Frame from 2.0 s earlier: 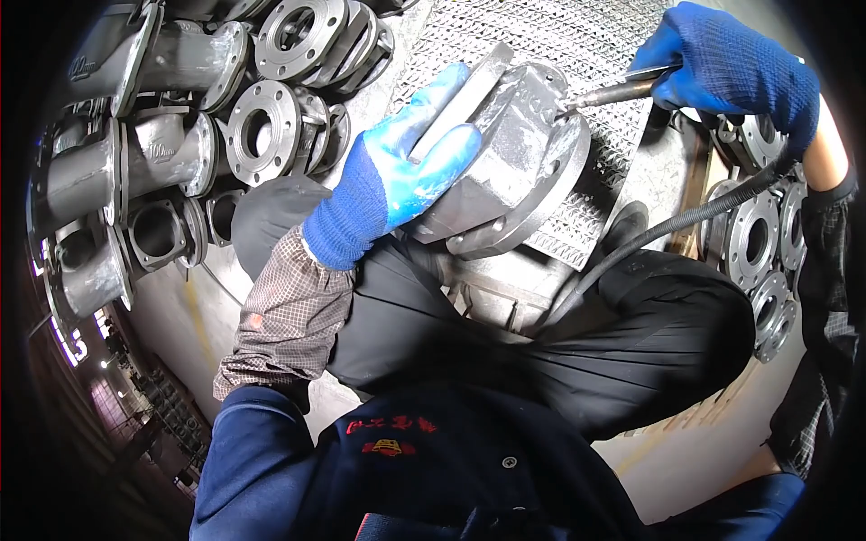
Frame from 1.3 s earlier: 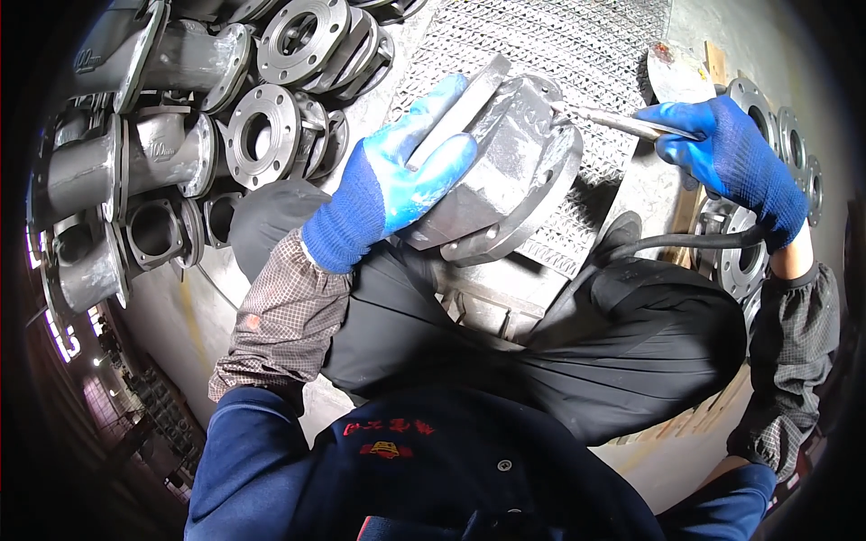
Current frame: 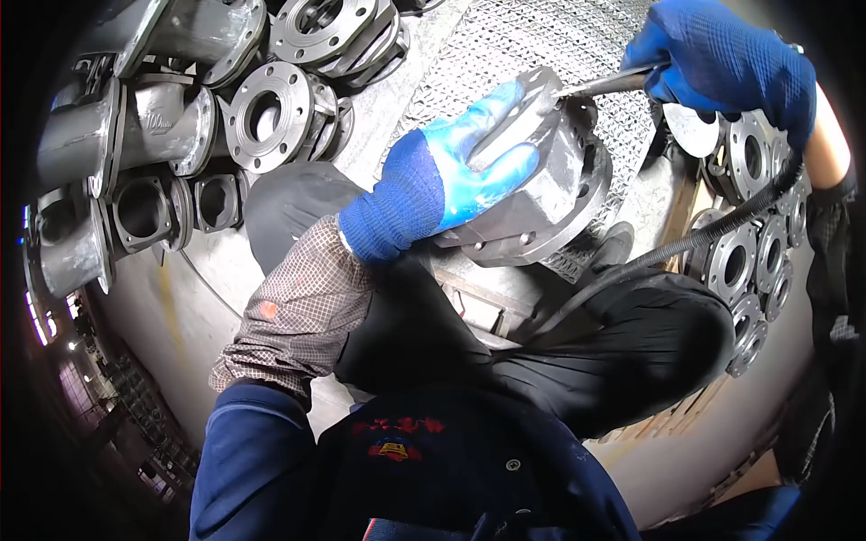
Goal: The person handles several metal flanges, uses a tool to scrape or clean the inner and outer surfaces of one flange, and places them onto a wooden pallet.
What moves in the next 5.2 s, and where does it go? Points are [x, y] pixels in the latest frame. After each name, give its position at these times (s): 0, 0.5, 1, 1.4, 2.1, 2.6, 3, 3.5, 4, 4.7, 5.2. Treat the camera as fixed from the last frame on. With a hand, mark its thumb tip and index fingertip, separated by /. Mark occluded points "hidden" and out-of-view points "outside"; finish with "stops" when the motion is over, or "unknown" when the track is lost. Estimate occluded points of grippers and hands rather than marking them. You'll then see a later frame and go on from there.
gray flanged valve body: [530, 179] [535, 177] [534, 176] [528, 176] [532, 177] [520, 173] [520, 175] [548, 167] [530, 177] [528, 167] [533, 165]
pencil grinder with black hose: [625, 83] [618, 83] [622, 86] [646, 83] [681, 163] [661, 151] [704, 181] [458, 297] [679, 155] [646, 100] [646, 100]
thin metal scraper blade: [643, 69] [631, 69] [628, 73] [676, 77] [704, 164] [675, 145] [735, 182] [491, 210] [665, 189] [659, 142] hidden
left hand: [521, 161]/[535, 119] [532, 176]/[527, 101] [525, 161]/[511, 92] [516, 192]/[530, 117] [520, 154]/[506, 91] [503, 144]/[493, 93] [513, 130]/[511, 68] [456, 98]/[531, 103] [537, 141]/[522, 83] [514, 117]/[520, 81] [514, 122]/[524, 80]
right hand: [658, 72]/[658, 75] [651, 75]/[642, 66] [654, 86]/[632, 65] [697, 103]/[666, 67] [706, 179]/[693, 161] [672, 160]/[658, 137] [695, 194]/[665, 173] [475, 202]/[410, 224] [641, 195]/[638, 202] [653, 149]/[643, 127] [642, 150]/[631, 118]

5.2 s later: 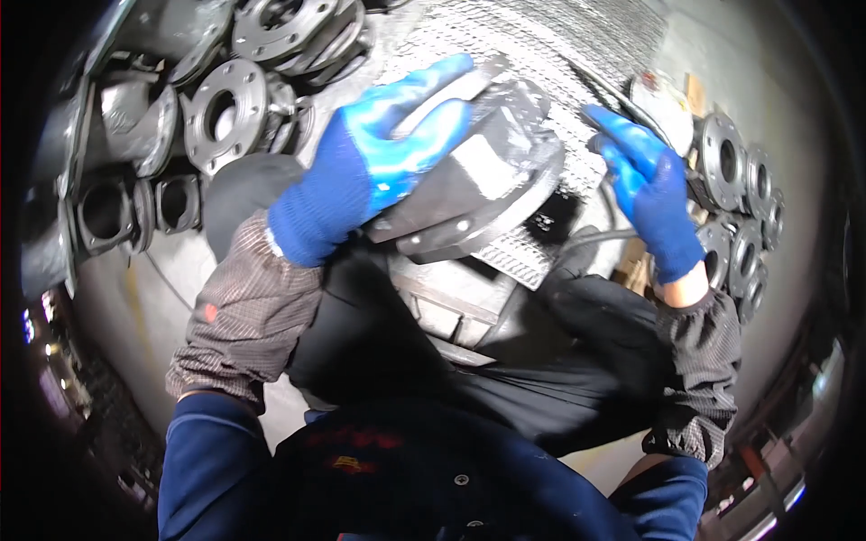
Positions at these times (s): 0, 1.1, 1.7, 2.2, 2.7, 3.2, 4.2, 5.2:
gray flanged valve body: [478, 165] [475, 169] [474, 170] [472, 170] [475, 170] [477, 172] [469, 164] [441, 157]
pencil grinder with black hose: [616, 95] [616, 95] [616, 95] [616, 95] [616, 95] [590, 99] [572, 104] [558, 82]
thin metal scraper blade: hidden hidden [706, 206] [711, 203] [714, 194] [677, 187] [636, 181] [495, 288]
left hand: [457, 119]/[471, 73] [464, 122]/[471, 74] [462, 126]/[475, 90] [465, 118]/[480, 79] [464, 122]/[478, 90] [473, 126]/[480, 75] [458, 97]/[467, 65] [385, 93]/[398, 65]
right hand: [605, 150]/[594, 116] [618, 141]/[581, 104] [621, 145]/[578, 101] [631, 150]/[582, 104] [629, 139]/[581, 102] [547, 99]/[579, 86] [628, 195]/[633, 182] [508, 183]/[488, 172]

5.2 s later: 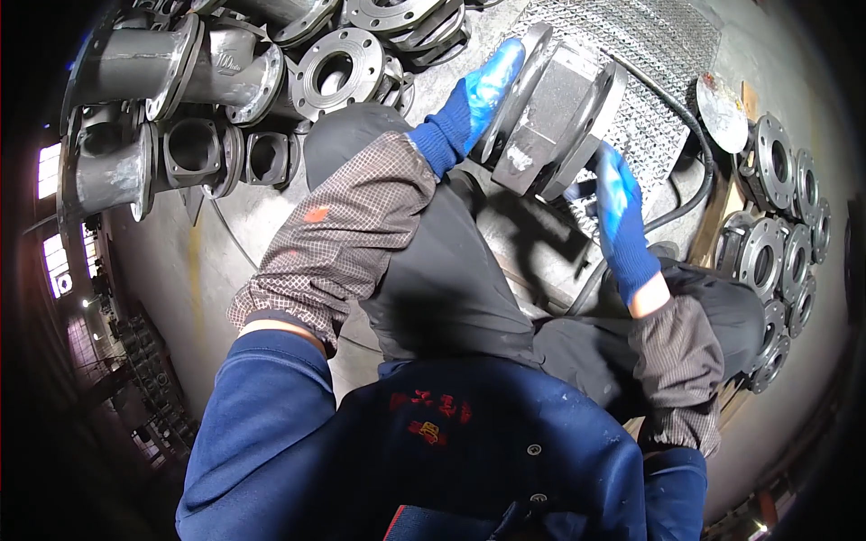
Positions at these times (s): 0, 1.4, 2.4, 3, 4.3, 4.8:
gray flanged valve body: [552, 119] [583, 145] [609, 149] [592, 150] [568, 156] [551, 136]
thin metal scraper blade: [590, 243] [615, 209] [613, 242] [629, 280] [657, 201] [650, 217]
left hand: [514, 57]/[517, 42] [578, 105]/[545, 39] [676, 139]/[607, 58] [658, 197]/[661, 145] [525, 97]/[518, 111] [496, 70]/[472, 79]
right hand: [607, 147]/[587, 141] [624, 148]/[608, 146] [630, 189]/[639, 157] [672, 196]/[656, 208] [641, 183]/[628, 191] [635, 162]/[635, 151]

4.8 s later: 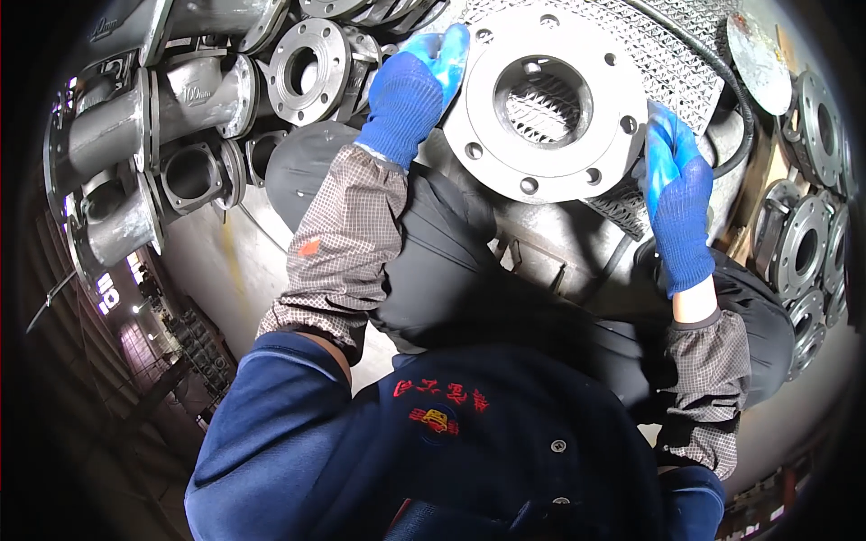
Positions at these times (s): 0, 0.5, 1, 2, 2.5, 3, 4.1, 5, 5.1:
gray flanged valve body: [544, 105] [581, 139] [608, 153] [595, 100] [586, 115] [555, 111] [547, 113] stops
thin metal scraper blade: [673, 196] [665, 211] [658, 240] [670, 213] [709, 124] [683, 152] [656, 164] [640, 166] [641, 170]
left hand: [462, 36]/[446, 48] [548, 85]/[549, 58] [613, 115]/[634, 79] [539, 14]/[548, 7] [512, 47]/[520, 65] [491, 36]/[473, 36] [575, 68]/[562, 37] [556, 24]/[544, 6] [566, 57]/[559, 22]
right hand: [652, 131]/[653, 114] [682, 145]/[673, 136] [696, 146]/[678, 142] [676, 109]/[669, 114] [687, 109]/[677, 106] [662, 126]/[653, 112] [636, 143]/[627, 120] [631, 137]/[625, 115] [630, 136]/[623, 115]

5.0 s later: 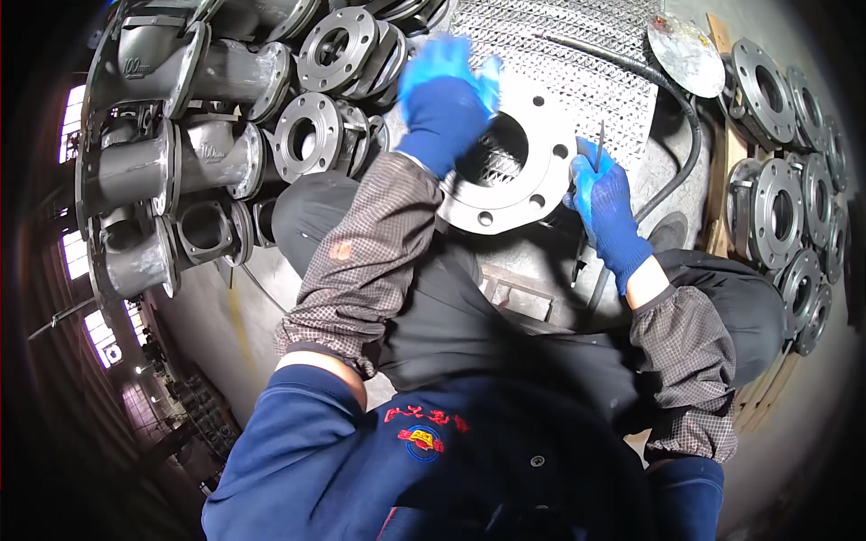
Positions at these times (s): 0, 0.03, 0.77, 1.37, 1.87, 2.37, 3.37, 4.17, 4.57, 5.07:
gray flanged valve body: [498, 149] [499, 153] [496, 142] [604, 157] [743, 442] [711, 424] [769, 396] [777, 422] [777, 422] hidden
thin metal scraper blade: [595, 183] [597, 186] [650, 190] [712, 198] [707, 501] [671, 458] [725, 391] [651, 441] [682, 462] [602, 407]
left hand: [499, 76]/[490, 62] [512, 101]/[504, 73] [419, 127]/[419, 111] [450, 37]/[469, 35] [798, 368]/[777, 358] [734, 400]/[733, 384] [779, 392]/[787, 394] [781, 473]/[783, 480] outside [312, 460]/[309, 448]
right hand: [580, 157]/[575, 142] [579, 157]/[574, 142] [574, 148]/[574, 140] [690, 181]/[669, 190] [719, 479]/[724, 461] [687, 450]/[689, 443] [744, 407]/[747, 395] [696, 442]/[696, 424] [687, 449]/[654, 428] [694, 337]/[619, 309]

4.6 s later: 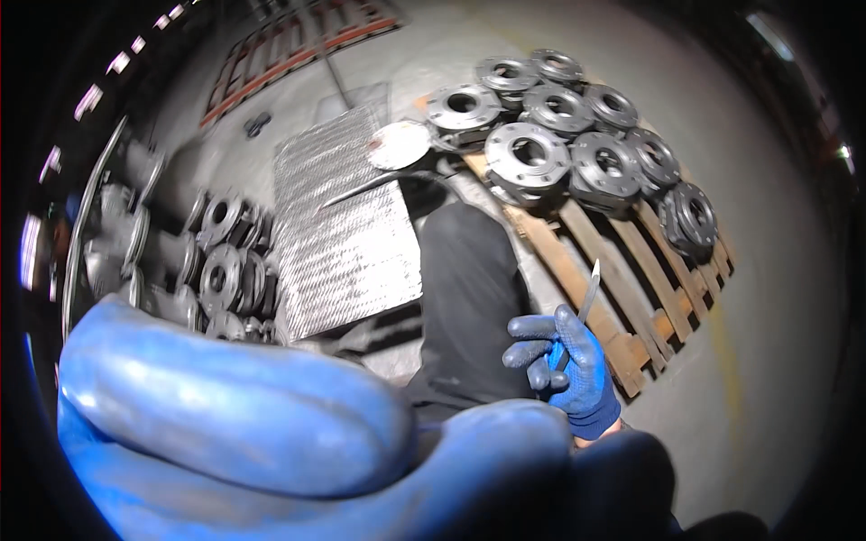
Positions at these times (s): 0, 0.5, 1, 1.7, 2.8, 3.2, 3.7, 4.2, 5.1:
thin metal scraper blade: [579, 318] [425, 336] [364, 267] hidden hidden hidden [360, 129] [345, 210] [335, 220]
gray flanged valve body: [225, 350] [225, 350] [225, 354] [261, 372] [243, 313] [290, 275] [276, 278] [276, 278] [293, 279]
left hand: [506, 416]/[504, 387] [227, 412]/[213, 361] [239, 354]/[215, 348] [291, 381]/[260, 365] [277, 335]/[241, 303] [305, 310]/[301, 270] [235, 308]/[236, 293] [195, 291]/[196, 283] [247, 277]/[259, 292]
right hand: [565, 307]/[515, 327] [391, 243]/[373, 280] [337, 232]/[340, 265] [230, 319]/[241, 322] [241, 267]/[248, 269] [306, 155]/[309, 160] [334, 133]/[353, 148] [313, 201]/[327, 223] [326, 236]/[333, 239]

